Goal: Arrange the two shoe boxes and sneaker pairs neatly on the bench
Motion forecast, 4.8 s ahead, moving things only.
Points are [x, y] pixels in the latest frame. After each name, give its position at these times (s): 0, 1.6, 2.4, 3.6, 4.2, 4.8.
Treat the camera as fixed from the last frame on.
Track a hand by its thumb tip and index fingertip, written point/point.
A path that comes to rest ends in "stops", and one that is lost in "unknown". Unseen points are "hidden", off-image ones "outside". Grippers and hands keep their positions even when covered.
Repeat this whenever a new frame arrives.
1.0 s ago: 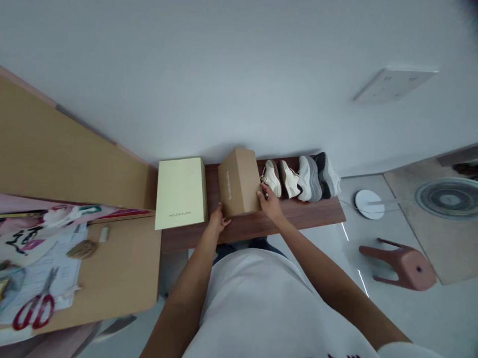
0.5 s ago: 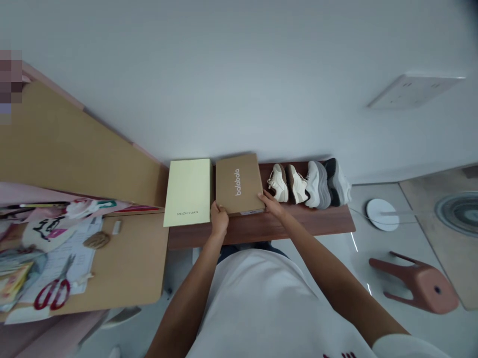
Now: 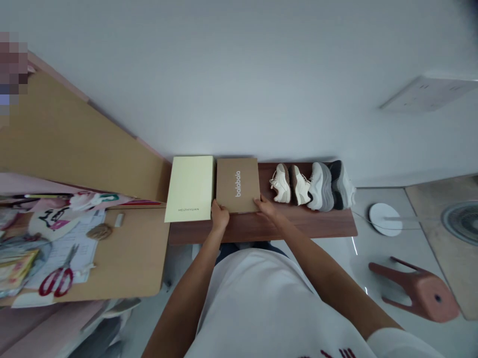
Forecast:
small cream sneaker: [282, 184] [281, 183] [274, 179] [270, 183] stops
small cream sneaker: [300, 185] hidden [295, 179] [288, 183] stops
left hand: [223, 208]/[219, 198] [282, 201]/[279, 197] [281, 201]/[280, 195] [281, 202]/[276, 193] [314, 204]/[310, 199] [314, 208]/[309, 203]

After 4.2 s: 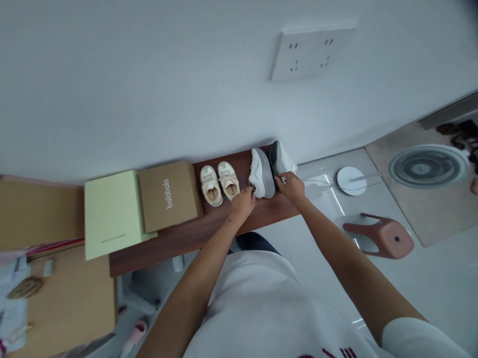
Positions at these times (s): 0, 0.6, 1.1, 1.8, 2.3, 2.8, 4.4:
white sneaker with gray sole: [261, 173] [261, 172] [259, 169] [254, 166] [256, 167] [257, 172] [257, 172]
left hand: [253, 196]/[251, 192] [261, 197]/[257, 194] [259, 193]/[259, 188] [263, 192]/[265, 188] [267, 190]/[268, 187] [233, 219]/[235, 212] unknown
right hand: [277, 179]/[278, 178] [291, 182]/[293, 180] [288, 187]/[290, 182] [282, 187]/[281, 185] [281, 187]/[278, 184] [263, 194]/[262, 187] [122, 241]/[145, 220]

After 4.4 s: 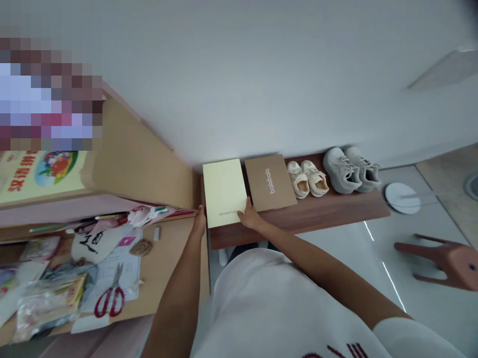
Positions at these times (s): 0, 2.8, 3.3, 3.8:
brown balabala shoe box: [270, 182] [278, 177] [275, 181] [269, 178]
right hand: [236, 212]/[245, 199] [302, 191]/[296, 185] [292, 193]/[279, 197] [293, 192]/[288, 190]

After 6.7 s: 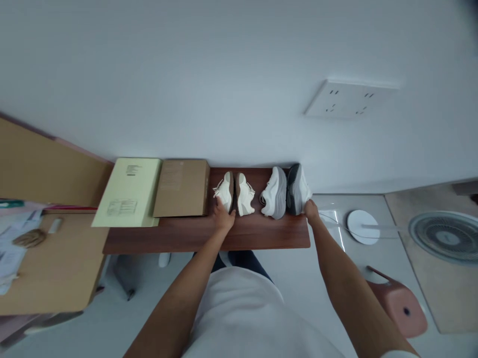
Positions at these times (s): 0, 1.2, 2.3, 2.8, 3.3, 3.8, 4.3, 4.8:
left hand: [232, 212]/[218, 199] [117, 245]/[120, 230] [106, 209]/[106, 198] [113, 206]/[110, 196] [115, 205]/[115, 196] [118, 205]/[123, 202] [116, 205]/[123, 203] unknown

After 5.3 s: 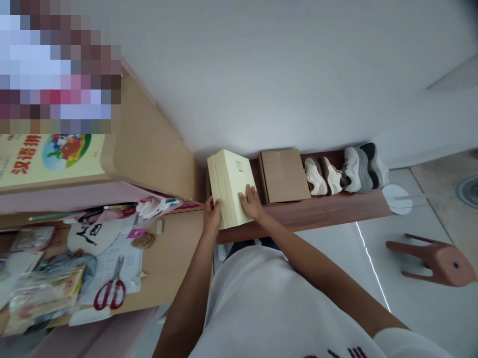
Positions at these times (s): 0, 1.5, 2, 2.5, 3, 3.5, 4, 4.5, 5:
pale yellow shoe box: [232, 188] [243, 184] [246, 183] [233, 187] stops
right hand: [239, 193]/[247, 186] [252, 196]/[251, 185] [246, 197]/[258, 185] [246, 205]/[249, 192] [247, 203]/[249, 193] [246, 201]/[247, 190] [248, 200]/[253, 188] [294, 185]/[296, 173] [293, 184]/[301, 171]

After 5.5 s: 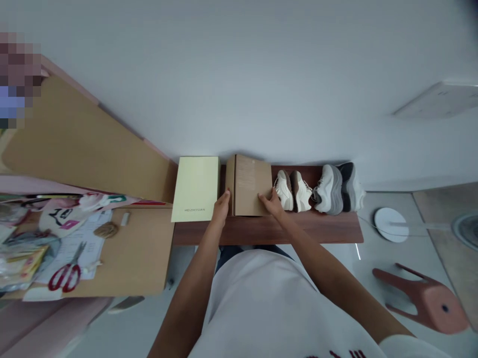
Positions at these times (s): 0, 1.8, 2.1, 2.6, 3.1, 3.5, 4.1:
left hand: [228, 192]/[228, 191] [235, 206]/[235, 206] [233, 208]/[230, 203] [235, 209]/[226, 200] [236, 209]/[221, 197] [286, 215]/[278, 202] [285, 209]/[281, 202]
right hand: [259, 195]/[269, 185] [273, 198]/[275, 190] unknown

